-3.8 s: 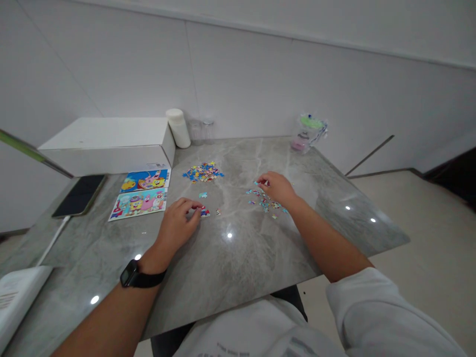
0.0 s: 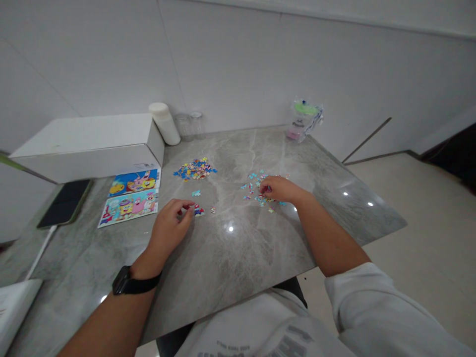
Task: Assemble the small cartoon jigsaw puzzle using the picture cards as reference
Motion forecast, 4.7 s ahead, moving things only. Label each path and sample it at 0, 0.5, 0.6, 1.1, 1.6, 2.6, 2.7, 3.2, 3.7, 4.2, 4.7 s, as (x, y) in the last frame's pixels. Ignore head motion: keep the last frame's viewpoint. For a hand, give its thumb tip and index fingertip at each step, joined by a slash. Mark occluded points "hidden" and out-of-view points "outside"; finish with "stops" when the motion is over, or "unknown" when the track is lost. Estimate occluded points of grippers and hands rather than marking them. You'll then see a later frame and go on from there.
small red and white puzzle piece: hidden (262, 189) (259, 188) (219, 183) (190, 191) (195, 204) stops
right hand: (265, 195)/(260, 194) (264, 194)/(262, 194) (261, 192)/(260, 192) (224, 183)/(223, 183) (193, 190)/(193, 191) (198, 200)/(196, 201) (198, 200)/(196, 201) (197, 198)/(196, 200) (199, 201)/(197, 202) (198, 198)/(195, 198) (243, 152)/(243, 151)

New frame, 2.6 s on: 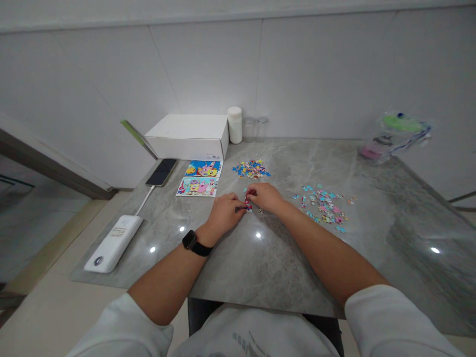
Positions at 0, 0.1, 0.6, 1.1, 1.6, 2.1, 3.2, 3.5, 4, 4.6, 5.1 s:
small blue and red puzzle piece: hidden hidden hidden hidden hidden hidden (306, 192) (293, 176) (251, 173) (247, 193) (247, 194)
right hand: (249, 197)/(247, 197) (249, 197)/(247, 197) (249, 195)/(247, 196) (249, 198)/(247, 198) (250, 194)/(247, 194) (309, 161)/(308, 160) (307, 197)/(305, 195) (290, 178)/(290, 175) (252, 172)/(250, 172) (249, 193)/(247, 192) (247, 192)/(246, 191)

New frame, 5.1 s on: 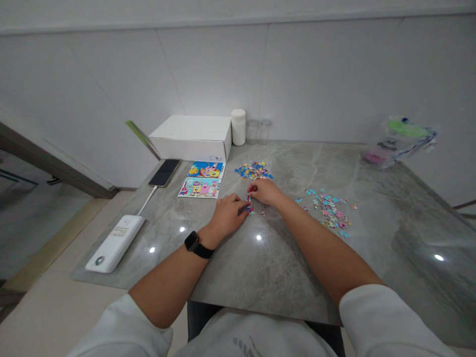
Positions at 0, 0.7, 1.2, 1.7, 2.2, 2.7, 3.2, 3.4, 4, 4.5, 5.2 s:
right hand: (250, 194)/(249, 194) (255, 188)/(251, 188) (250, 191)/(249, 191) (249, 192)/(249, 192) (251, 191)/(249, 191) (251, 191)/(249, 192) (249, 193)/(249, 192) (249, 192)/(249, 192) (280, 169)/(278, 170) (335, 200)/(331, 200) (333, 209)/(329, 204)

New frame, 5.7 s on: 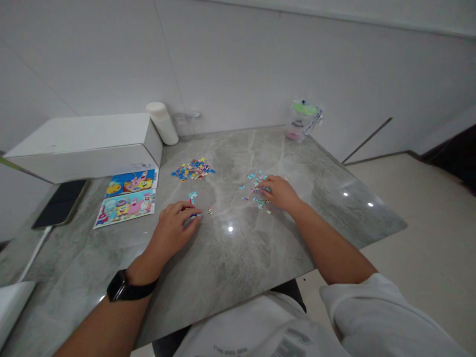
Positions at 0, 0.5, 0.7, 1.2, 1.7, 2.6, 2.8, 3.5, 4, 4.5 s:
small multicolored puzzle piece: hidden hidden hidden hidden hidden (260, 188) (261, 186) (256, 182) (224, 193) (218, 205)
left hand: (198, 218)/(200, 214) (199, 218)/(201, 214) (198, 218)/(201, 214) (191, 212)/(195, 207) (190, 209)/(194, 206) (191, 210)/(196, 207) (191, 210)/(195, 206) (191, 211)/(197, 206) (211, 202)/(212, 202) (214, 210)/(214, 212)
right hand: (263, 190)/(257, 188) (261, 191)/(255, 188) (261, 191)/(258, 190) (264, 191)/(259, 190) (265, 189)/(262, 186) (264, 191)/(260, 190) (264, 188)/(261, 188) (255, 183)/(256, 181) (225, 194)/(227, 190) (218, 205)/(219, 204)

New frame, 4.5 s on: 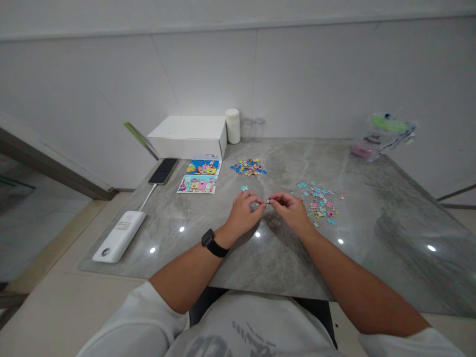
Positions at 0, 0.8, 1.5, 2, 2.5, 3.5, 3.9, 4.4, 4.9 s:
right hand: (269, 201)/(269, 201) (270, 203)/(267, 200) (266, 208)/(263, 209) (266, 209)/(262, 208) (272, 204)/(269, 203) (277, 204)/(274, 202) (271, 205)/(269, 204) (288, 198)/(283, 195) (315, 206)/(313, 205)

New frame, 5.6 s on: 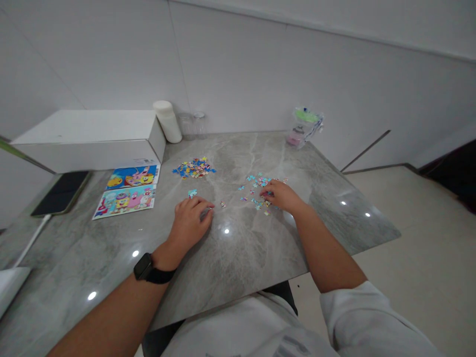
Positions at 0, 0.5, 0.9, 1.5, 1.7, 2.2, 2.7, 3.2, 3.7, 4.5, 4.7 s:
left hand: (210, 211)/(213, 209) (210, 211)/(213, 209) (210, 211)/(213, 209) (210, 211)/(213, 208) (210, 211)/(213, 209) (210, 211)/(213, 208) (219, 219)/(224, 217) (226, 232)/(232, 230) stops
right hand: (264, 197)/(260, 196) (263, 194)/(261, 193) (267, 190)/(264, 190) (262, 197)/(260, 196) (262, 198)/(260, 196) (265, 195)/(262, 195) (263, 196)/(260, 197) (262, 195)/(260, 196) (269, 176)/(266, 174) (288, 173)/(287, 171) (290, 182)/(289, 179)

